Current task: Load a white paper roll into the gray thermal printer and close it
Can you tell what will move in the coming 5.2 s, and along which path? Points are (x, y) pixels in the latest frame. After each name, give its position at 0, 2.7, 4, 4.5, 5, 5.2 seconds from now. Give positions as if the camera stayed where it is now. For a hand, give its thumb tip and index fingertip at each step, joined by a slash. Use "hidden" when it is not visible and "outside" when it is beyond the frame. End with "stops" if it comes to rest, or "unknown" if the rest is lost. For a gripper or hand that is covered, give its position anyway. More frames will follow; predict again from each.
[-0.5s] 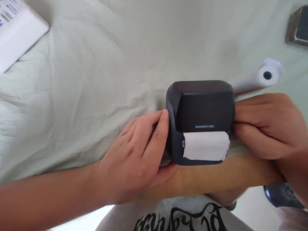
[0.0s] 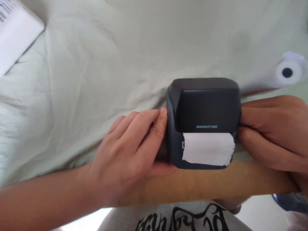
thick white paper roll: (277, 77) (277, 77) (201, 106) (206, 125) (203, 139) (206, 143)
left hand: (180, 153)/(174, 112) (183, 154)/(179, 98) (184, 152)/(172, 101) (173, 147)/(195, 141) (177, 144)/(178, 109) (171, 146)/(191, 121)

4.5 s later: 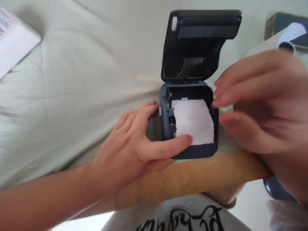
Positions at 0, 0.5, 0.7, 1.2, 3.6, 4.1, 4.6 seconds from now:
thick white paper roll: (193, 121) (193, 133) (195, 136) (195, 138) hidden (236, 80) (234, 84)
left hand: (167, 145)/(185, 136) (170, 141)/(169, 109) (165, 143)/(181, 118) (172, 151)/(175, 111) (171, 147)/(165, 106) (164, 147)/(166, 105) (169, 148)/(166, 104)

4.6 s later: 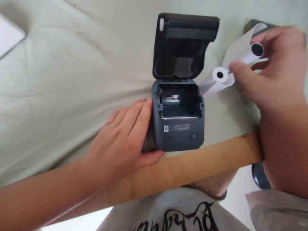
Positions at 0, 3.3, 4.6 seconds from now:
left hand: (161, 143)/(157, 101) (160, 144)/(172, 127) (160, 144)/(159, 101)

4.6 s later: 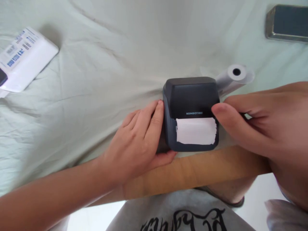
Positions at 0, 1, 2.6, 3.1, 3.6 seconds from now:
left hand: (170, 144)/(170, 101) (173, 143)/(170, 105) (174, 145)/(176, 108) (169, 142)/(172, 124) (170, 148)/(173, 113)

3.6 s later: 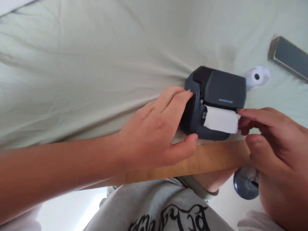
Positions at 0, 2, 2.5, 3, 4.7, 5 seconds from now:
thick white paper roll: (254, 78) (254, 78) (254, 78) (252, 76) hidden (249, 75)
thin white paper roll with wide black core: (222, 120) hidden (280, 69) (279, 59) stops
left hand: (189, 131)/(194, 100) (176, 140)/(143, 122) (150, 140)/(140, 109) (158, 142)/(137, 112) (167, 130)/(153, 111) (171, 120)/(164, 114)

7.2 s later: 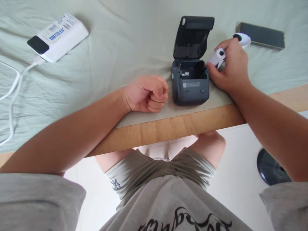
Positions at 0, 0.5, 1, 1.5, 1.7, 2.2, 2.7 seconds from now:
thick white paper roll: (217, 58) (237, 13) (200, 53) (194, 76) (188, 77) (187, 79) (184, 81)
left hand: (171, 105)/(147, 89) (165, 106)/(147, 88) (160, 105)/(142, 88) (187, 95)/(192, 61) (183, 85)/(190, 75) (190, 87)/(184, 77) unknown
right hand: (202, 69)/(211, 53) (222, 33)/(249, 2) (190, 62)/(199, 52) (194, 75)/(196, 80) (186, 79)/(188, 79) (187, 78)/(191, 82) (185, 80)/(191, 84)

